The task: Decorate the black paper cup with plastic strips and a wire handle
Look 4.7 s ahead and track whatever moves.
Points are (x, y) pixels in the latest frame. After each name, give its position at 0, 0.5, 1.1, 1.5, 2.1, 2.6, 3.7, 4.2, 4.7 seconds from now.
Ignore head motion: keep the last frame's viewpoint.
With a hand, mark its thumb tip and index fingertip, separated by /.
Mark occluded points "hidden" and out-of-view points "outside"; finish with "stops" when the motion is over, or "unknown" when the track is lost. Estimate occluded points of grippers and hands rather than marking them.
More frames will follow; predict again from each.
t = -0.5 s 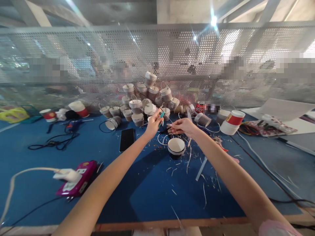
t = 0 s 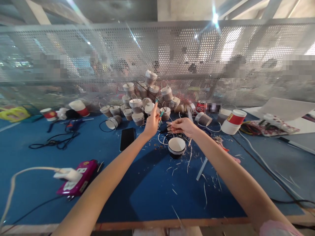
black paper cup with white rim: (177, 147) (177, 147) (179, 143) (180, 141) stops
thin black plastic strip: (154, 100) (156, 104) (155, 108) (153, 111) (159, 117) hidden hidden hidden hidden
left hand: (160, 115)/(160, 104) (163, 118)/(163, 110) (164, 117)/(165, 108) (164, 116)/(167, 110) (159, 113)/(162, 109) (159, 114)/(161, 110) (160, 117)/(163, 112) (165, 121)/(166, 118) (165, 120)/(166, 118)
right hand: (170, 125)/(170, 125) (170, 125)/(170, 124) (168, 124)/(173, 125) (180, 122)/(176, 124) (179, 120)/(176, 124) (173, 123)/(172, 126) (174, 124)/(173, 127) (177, 125)/(176, 126) (176, 127)/(174, 129)

